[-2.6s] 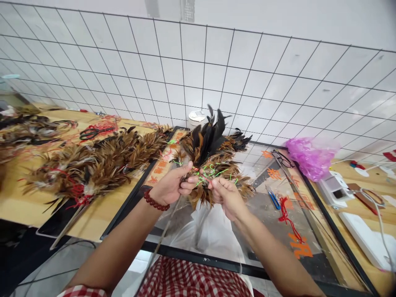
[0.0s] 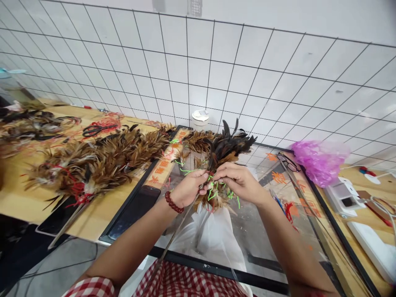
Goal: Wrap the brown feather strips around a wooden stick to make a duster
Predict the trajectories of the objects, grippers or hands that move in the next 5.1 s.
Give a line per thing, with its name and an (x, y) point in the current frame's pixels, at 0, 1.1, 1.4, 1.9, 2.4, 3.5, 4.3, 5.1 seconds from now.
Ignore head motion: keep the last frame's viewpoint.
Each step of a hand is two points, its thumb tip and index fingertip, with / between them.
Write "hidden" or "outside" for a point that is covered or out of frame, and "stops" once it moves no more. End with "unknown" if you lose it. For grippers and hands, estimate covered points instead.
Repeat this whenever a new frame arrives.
black-tipped feather duster on wooden stick: (213, 165) (202, 160) (204, 161) (212, 172) (222, 204) (207, 161) (218, 164) (222, 181)
white binding ribbon: (230, 260) (241, 255) (236, 249) (244, 239) (261, 231) (231, 236) (245, 263) (252, 238)
brown feather strip with green string: (217, 190) (228, 190) (216, 181) (208, 194) (228, 219) hidden hidden hidden
brown feather strip with green string: hidden hidden hidden hidden hidden (235, 176) (222, 171) hidden
left hand: (214, 175)/(210, 178) (207, 171)/(199, 174) (206, 171)/(197, 172) (206, 185)/(208, 186) (208, 214)/(214, 213) (206, 171)/(205, 173) (217, 173)/(214, 177) (216, 197)/(215, 193)
right hand: (221, 178)/(212, 181) (232, 175)/(232, 175) (221, 180)/(221, 171) (216, 185)/(212, 188) (218, 190)/(218, 194) (247, 179)/(246, 180) (219, 172)/(218, 177) (217, 182)/(215, 185)

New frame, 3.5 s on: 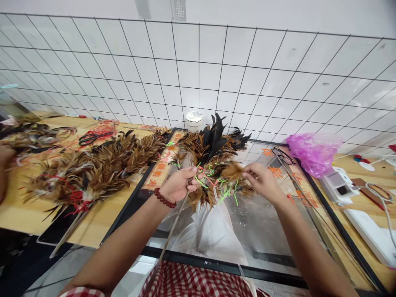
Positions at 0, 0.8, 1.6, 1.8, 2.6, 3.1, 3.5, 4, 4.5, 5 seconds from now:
black-tipped feather duster on wooden stick: (201, 161) (212, 163) (217, 180) (218, 196) (211, 160) (219, 164) (202, 152) (222, 154) (227, 155) (228, 153)
white binding ribbon: (228, 231) (241, 255) (248, 232) (247, 231) (260, 222) (245, 230) (221, 198) (236, 209) (239, 211) (241, 210)
brown feather strip with green string: (230, 173) (217, 170) hidden hidden hidden hidden hidden hidden hidden hidden
brown feather strip with green string: hidden hidden hidden hidden hidden (245, 187) (235, 180) (245, 170) (231, 163) (236, 158)
left hand: (201, 171)/(199, 173) (211, 171)/(209, 175) (213, 195)/(210, 192) (212, 209)/(211, 205) (216, 164)/(205, 168) (220, 168)/(214, 171) (203, 157)/(204, 159) (220, 157)/(224, 161) (227, 155)/(229, 163) (233, 160)/(225, 163)
right hand: (241, 175)/(241, 176) (214, 170)/(213, 176) (212, 181)/(210, 183) (211, 187)/(211, 192) (235, 193)/(235, 200) (238, 220)/(237, 227) (241, 190)/(238, 188) (251, 166)/(246, 165) (232, 162)/(228, 162) (233, 163)/(234, 157)

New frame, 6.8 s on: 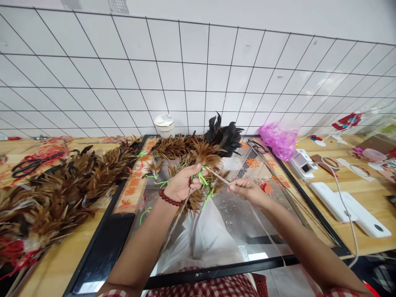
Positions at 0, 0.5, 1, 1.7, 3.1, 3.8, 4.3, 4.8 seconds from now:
black-tipped feather duster on wooden stick: (204, 160) (175, 150) (192, 154) (199, 156) (218, 167) (220, 170) (163, 144) (178, 148)
white binding ribbon: (255, 214) (200, 195) (214, 213) (220, 229) (248, 209) (241, 208) (229, 212) (219, 216)
brown feather strip with green string: hidden (215, 186) (219, 181) (207, 159) hidden hidden hidden hidden
left hand: (202, 166)/(203, 169) (176, 151)/(182, 158) (191, 157)/(196, 162) (202, 162)/(200, 168) (222, 178)/(217, 183) (221, 181)/(216, 186) (165, 148)/(171, 152) (179, 153)/(184, 154)
right hand: (229, 186)/(228, 193) (219, 198)/(219, 201) (223, 184)/(227, 187) (200, 166)/(202, 169) (234, 193)/(235, 196) (248, 166)/(241, 171) unknown

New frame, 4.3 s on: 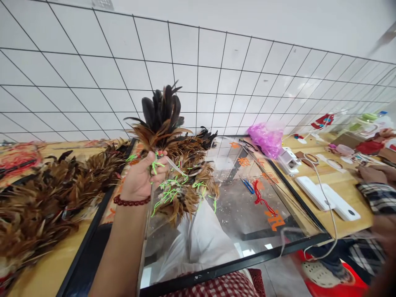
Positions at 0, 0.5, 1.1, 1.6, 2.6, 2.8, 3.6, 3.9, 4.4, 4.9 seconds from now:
black-tipped feather duster on wooden stick: (157, 147) (172, 150) (190, 157) (196, 158) (195, 160) (217, 171) (203, 184) (194, 179) (206, 185) (176, 138)
white binding ribbon: (226, 211) (216, 216) (215, 219) (221, 227) (243, 225) (245, 216) (237, 209) (232, 195) (270, 177) (226, 182)
brown feather strip with green string: hidden hidden (222, 169) (203, 162) hidden hidden hidden hidden hidden hidden
left hand: (159, 151)/(165, 154) (173, 156)/(178, 156) (190, 161)/(194, 164) (196, 164)/(196, 170) (198, 166)/(194, 172) (220, 189)/(216, 185) (205, 194)/(203, 196) (197, 189)/(188, 192) (209, 196)/(201, 198) (176, 143)/(181, 144)

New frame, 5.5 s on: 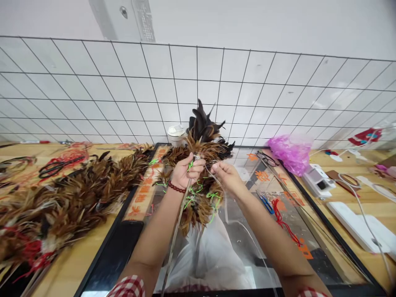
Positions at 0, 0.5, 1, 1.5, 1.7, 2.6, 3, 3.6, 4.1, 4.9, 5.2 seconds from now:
black-tipped feather duster on wooden stick: (196, 152) (192, 150) (204, 159) (201, 160) (190, 154) (193, 154) (196, 155) (211, 165) (210, 164) (216, 165) (217, 166)
white binding ribbon: (225, 202) (230, 214) (241, 216) (209, 186) (225, 222) (210, 201) (214, 203) (223, 220) (223, 217) (225, 220) (226, 219)
brown feather strip with green string: hidden hidden hidden (216, 189) (213, 190) (223, 175) (235, 175) (227, 178) (227, 170) (223, 167) (225, 165)
left hand: (192, 153)/(197, 155) (190, 153)/(196, 154) (204, 163)/(207, 166) (201, 161)/(202, 164) (189, 156)/(193, 158) (191, 157)/(195, 158) (195, 158)/(198, 160) (210, 167)/(212, 171) (215, 168)/(211, 171) (216, 166)/(216, 173) (222, 174)/(219, 174)
right hand: (212, 165)/(212, 172) (210, 167)/(210, 173) (227, 179)/(228, 186) (208, 200)/(206, 202) (213, 185)/(210, 185) (224, 179)/(222, 172) (233, 175)/(233, 175) (223, 182)/(220, 175) (223, 174)/(224, 167) (215, 172)/(218, 173) (218, 170)/(220, 170)

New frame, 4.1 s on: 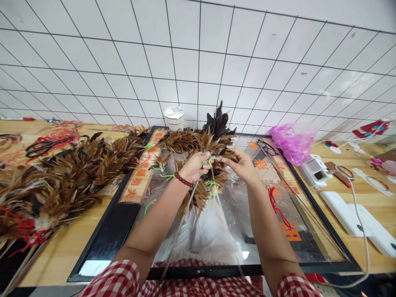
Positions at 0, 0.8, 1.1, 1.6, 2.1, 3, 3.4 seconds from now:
black-tipped feather duster on wooden stick: (209, 150) (215, 151) (216, 151) (213, 150) (215, 149) (216, 153) (234, 171)
white binding ribbon: (220, 202) (221, 205) (223, 205) (246, 213) (242, 212) (252, 216) (258, 214)
left hand: (214, 154)/(209, 157) (216, 152)/(215, 160) (221, 160)/(217, 160) (218, 156)/(210, 158) (217, 160)/(213, 160) (214, 162)/(214, 162) (229, 183)/(226, 178)
right hand: (223, 160)/(223, 154) (214, 158)/(217, 160) (217, 156)/(219, 157) (223, 163)/(222, 168) (220, 163)/(224, 168) (231, 172)/(227, 173) (225, 159)/(224, 163)

